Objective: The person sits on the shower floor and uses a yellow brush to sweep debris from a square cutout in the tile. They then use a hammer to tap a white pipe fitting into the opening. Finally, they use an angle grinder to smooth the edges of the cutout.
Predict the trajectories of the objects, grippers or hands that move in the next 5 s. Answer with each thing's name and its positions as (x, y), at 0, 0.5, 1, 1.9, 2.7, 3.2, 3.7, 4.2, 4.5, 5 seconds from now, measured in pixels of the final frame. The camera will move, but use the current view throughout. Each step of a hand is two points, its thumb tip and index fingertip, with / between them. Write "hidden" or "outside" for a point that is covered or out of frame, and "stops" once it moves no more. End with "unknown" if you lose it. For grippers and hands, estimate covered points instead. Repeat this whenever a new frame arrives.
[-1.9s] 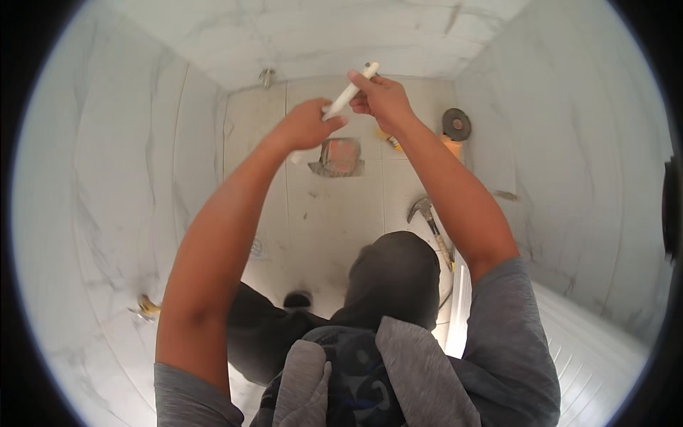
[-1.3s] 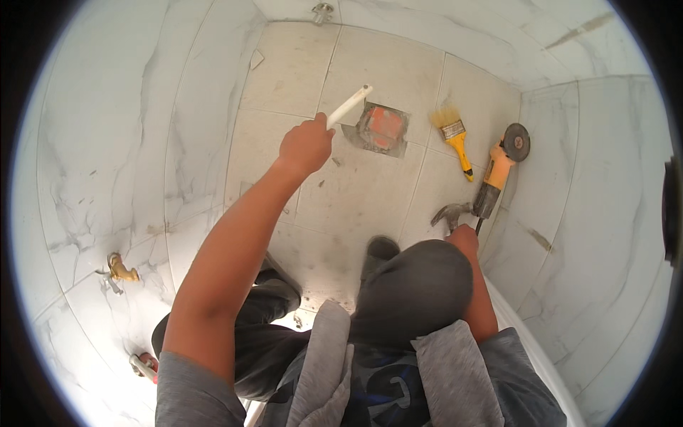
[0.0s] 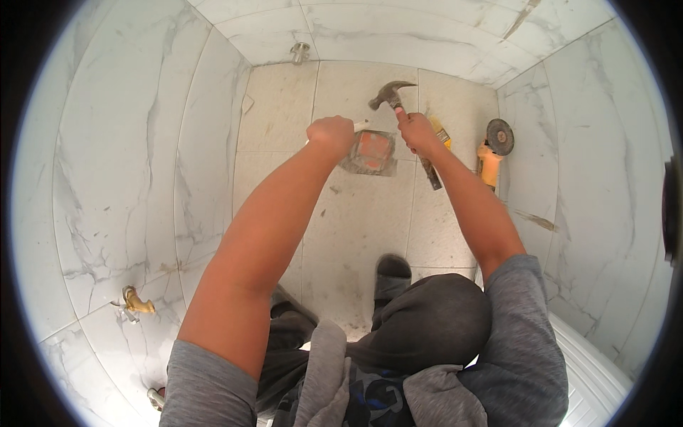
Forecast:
white plastic pipe: (357, 126) (354, 135) (343, 139) (352, 132) (329, 174) (349, 182) (435, 226) (441, 250) stops
claw hammer: (408, 125) (408, 126) (415, 126) (402, 123) (429, 140) (448, 212) (456, 230) (451, 233) stops
yellow paint brush: (441, 135) (441, 135) (441, 135) (441, 135) (441, 135) (441, 135) (441, 135) (441, 135) (440, 144) (418, 128)
left hand: (338, 143)/(339, 140) (338, 151)/(333, 148) (335, 155)/(327, 157) (343, 150)/(336, 149) (328, 194)/(318, 199) (354, 202)/(350, 208) (431, 245)/(424, 240) (366, 239)/(358, 222) (283, 192)/(273, 164) (235, 252)/(215, 201)
right hand: (393, 110)/(401, 132) (396, 108)/(402, 128) (403, 108)/(408, 131) (386, 113)/(399, 128) (417, 125)/(425, 147) (441, 213)/(449, 213) (449, 229)/(452, 234) (446, 209)/(457, 208) (451, 169)/(457, 166) (443, 109)/(448, 112)

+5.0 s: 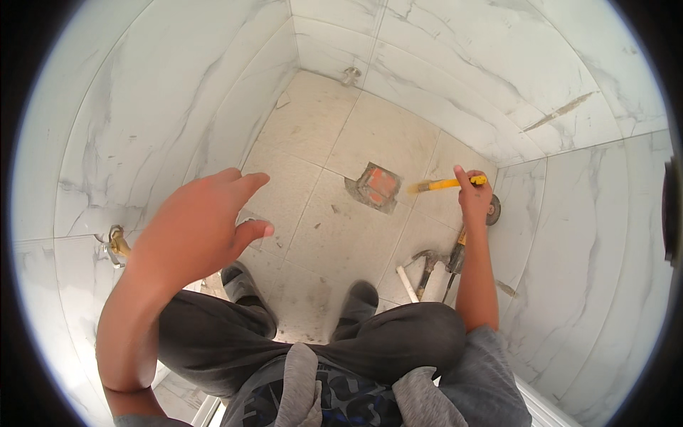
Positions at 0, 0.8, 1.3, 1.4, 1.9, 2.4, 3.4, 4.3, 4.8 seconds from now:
yellow paint brush: (441, 185) (363, 202) (332, 194) (319, 192) (336, 192) (349, 182) (371, 169) (366, 182) (366, 174)
left hand: (268, 233)/(261, 180) (264, 243)/(262, 206) (264, 252)/(264, 213) (265, 254)/(266, 213) (258, 257)/(257, 214) (256, 264)/(254, 220) stops
right hand: (453, 172)/(456, 176) (397, 203)/(402, 202) (360, 198)/(362, 195) (353, 193)/(352, 188) (361, 196)/(362, 193) (371, 183)/(369, 178) (393, 162)/(391, 171) (377, 169)/(380, 173) (375, 167)/(377, 174)

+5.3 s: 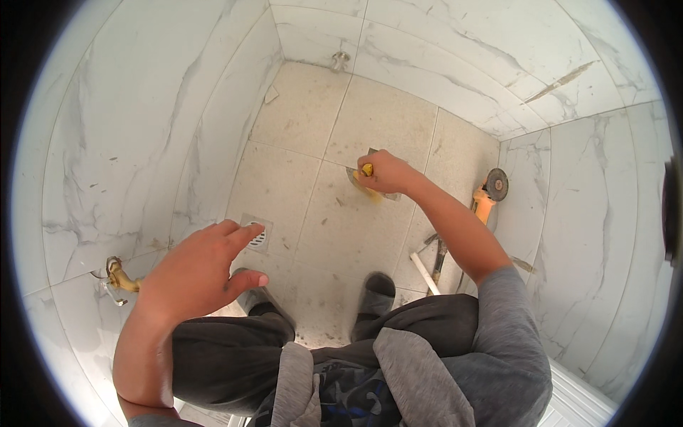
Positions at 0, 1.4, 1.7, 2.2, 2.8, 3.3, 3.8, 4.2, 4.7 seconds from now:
yellow paint brush: (365, 178) (366, 175) (363, 173) (359, 159) (374, 173) (378, 166) (373, 167) (361, 150) (359, 166)
left hand: (268, 285)/(256, 230) (265, 294)/(255, 234) (267, 296)/(255, 237) (269, 300)/(258, 242) (268, 297)/(257, 237) (266, 300)/(255, 239) (268, 304)/(258, 243) (268, 307)/(257, 247) (276, 304)/(263, 245)
right hand: (363, 177)/(362, 171) (371, 178)/(369, 171) (370, 179)/(366, 171) (371, 166)/(372, 158) (383, 153)/(386, 162) (388, 151)/(390, 161) (373, 156)/(383, 166) (365, 160)/(369, 157) (365, 176)/(368, 171)

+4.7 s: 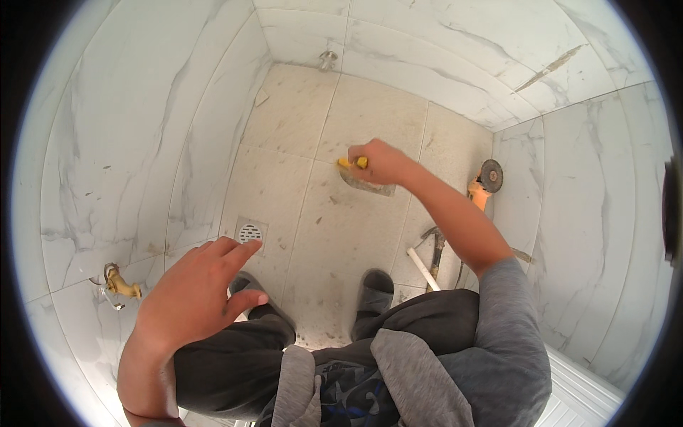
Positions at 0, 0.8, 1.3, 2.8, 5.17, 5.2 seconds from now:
yellow paint brush: (350, 163) (375, 178) (407, 185) (421, 153) (386, 109) (374, 114)
left hand: (268, 303)/(254, 245) (271, 306)/(257, 248) (266, 301)/(253, 242) (284, 278)/(280, 227) (256, 272)/(250, 220) (254, 273)/(248, 221)
right hand: (356, 173)/(360, 168) (369, 174)/(371, 167) (399, 181)/(405, 173) (426, 153)/(427, 161) (387, 115)/(392, 108) (375, 127)/(378, 117)

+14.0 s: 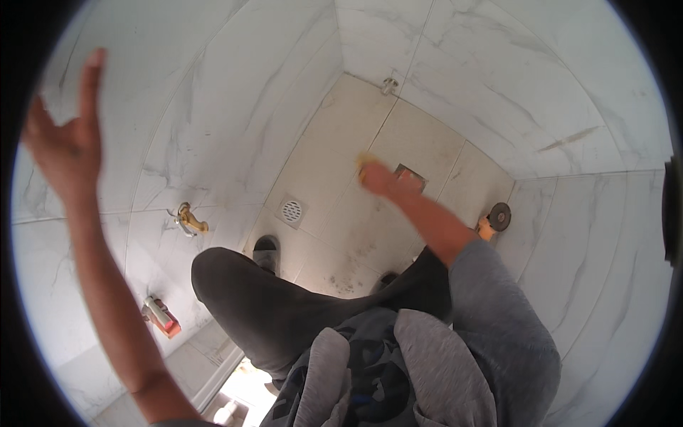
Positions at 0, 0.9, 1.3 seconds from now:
yellow paint brush: (364, 168) (382, 203) (324, 305)
right hand: (361, 182)/(365, 181) (386, 222)/(383, 210) (328, 312)/(326, 307)

